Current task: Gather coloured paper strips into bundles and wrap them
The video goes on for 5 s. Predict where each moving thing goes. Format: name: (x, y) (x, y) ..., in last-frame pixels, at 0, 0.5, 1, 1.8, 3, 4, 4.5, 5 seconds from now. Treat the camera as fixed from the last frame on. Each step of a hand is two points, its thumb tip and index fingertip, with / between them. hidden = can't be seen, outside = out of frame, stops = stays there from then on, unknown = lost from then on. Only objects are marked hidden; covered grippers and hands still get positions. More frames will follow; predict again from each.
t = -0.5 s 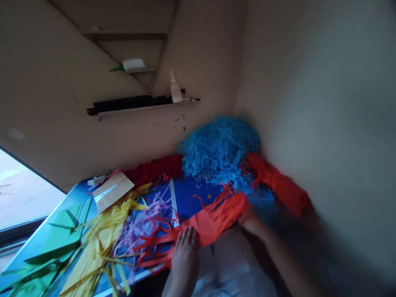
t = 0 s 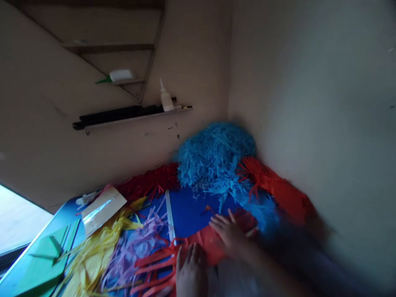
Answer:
red fringed paper sheet: (207, 242) (201, 246) (197, 243) (195, 245) (175, 259) hidden (178, 243) (179, 243)
red fringed paper sheet: hidden hidden hidden hidden (220, 265) (271, 173) (280, 189) hidden
left hand: (195, 262)/(203, 247) (185, 269)/(195, 259) (180, 256)/(185, 251) (191, 261)/(192, 255) (204, 270)/(207, 258) unknown
right hand: (210, 238)/(207, 221) (224, 245)/(215, 245) (209, 230)/(208, 232) (207, 245)/(211, 246) (206, 241)/(206, 238) (290, 151)/(290, 151) outside/(153, 276) (184, 236)/(178, 228)

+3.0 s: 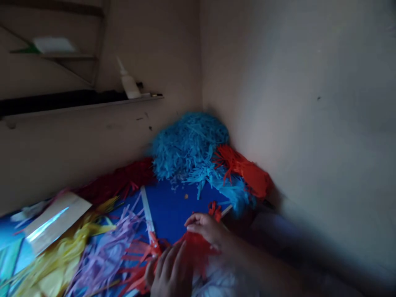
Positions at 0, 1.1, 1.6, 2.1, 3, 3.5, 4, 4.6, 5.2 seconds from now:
red fringed paper sheet: (152, 254) hidden (154, 238) (156, 238) (176, 228) (173, 232) (179, 234) (178, 228) (178, 228)
red fringed paper sheet: (197, 247) (240, 159) (245, 172) hidden hidden hidden hidden hidden hidden
right hand: (182, 229)/(184, 226) (253, 139)/(253, 138) (136, 295)/(127, 277) (160, 230)/(154, 223) (209, 216)/(208, 213) (197, 228)/(184, 230) (195, 232)/(189, 234) (189, 218)/(192, 221) (189, 217)/(193, 220)

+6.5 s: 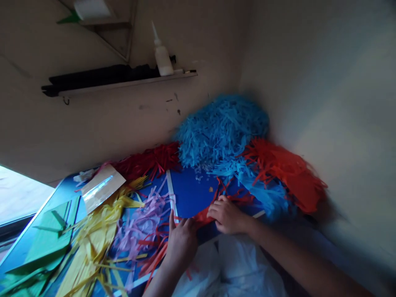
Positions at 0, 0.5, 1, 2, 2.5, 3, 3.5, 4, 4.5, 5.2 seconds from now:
left hand: (191, 232)/(199, 230) (192, 225)/(195, 228) (191, 222)/(190, 232) (193, 228)/(198, 223) (187, 228)/(195, 228) (187, 223)/(188, 229) (186, 225)/(194, 224) (194, 223)/(199, 225) (191, 232)/(192, 235) (198, 230)/(201, 232)
right hand: (216, 221)/(208, 218) (210, 212)/(212, 214) (208, 211)/(211, 211) (211, 217)/(211, 215) (208, 218)/(210, 217) (212, 211)/(215, 213) (210, 214)/(209, 212) (203, 216)/(203, 216) (215, 220)/(217, 219) (208, 222)/(209, 224)

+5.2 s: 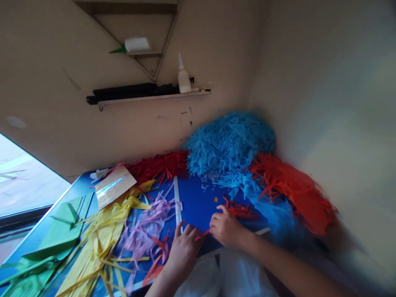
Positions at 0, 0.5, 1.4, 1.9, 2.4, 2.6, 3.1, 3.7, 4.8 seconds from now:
red fringed paper sheet: (205, 234) (205, 232) (213, 292) (205, 288) (198, 286) (198, 289) outside (203, 294) outside
right hand: (212, 233)/(213, 235) (207, 232)/(209, 232) (216, 282)/(215, 278) (224, 207)/(222, 207) (218, 224)/(215, 224) (207, 278)/(201, 279) (206, 281)/(201, 284) (209, 285)/(207, 287) (210, 287)/(208, 286)

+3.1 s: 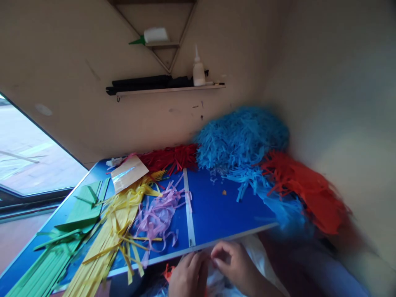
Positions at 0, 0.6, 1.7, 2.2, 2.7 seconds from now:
red fringed paper sheet: (204, 276) (212, 271) (212, 274) (215, 268) (213, 272)
left hand: (204, 261)/(208, 258) (210, 264)/(213, 266) (212, 265)/(215, 263) unknown
right hand: (215, 260)/(211, 262) (218, 263)/(216, 265) (219, 265)/(217, 264) (224, 271)/(218, 266) (222, 274)/(219, 269)

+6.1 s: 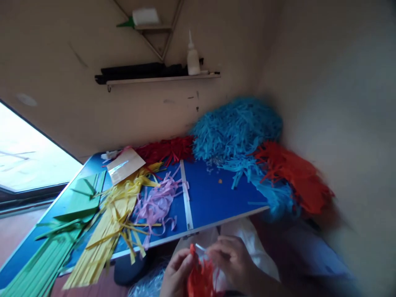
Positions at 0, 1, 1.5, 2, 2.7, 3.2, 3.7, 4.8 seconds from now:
blue fringed paper sheet: (269, 191) (269, 191) (269, 191) (271, 169) (296, 123) (187, 170) (162, 209) (194, 191)
thin white ribbon: (201, 248) (316, 231) hidden hidden hidden hidden hidden hidden
right hand: (208, 251)/(208, 263) outside (260, 181)/(255, 181) (264, 171)/(264, 171) (270, 119)/(267, 119) (186, 182)/(188, 158) (173, 201)/(165, 188) (186, 218)/(180, 194)

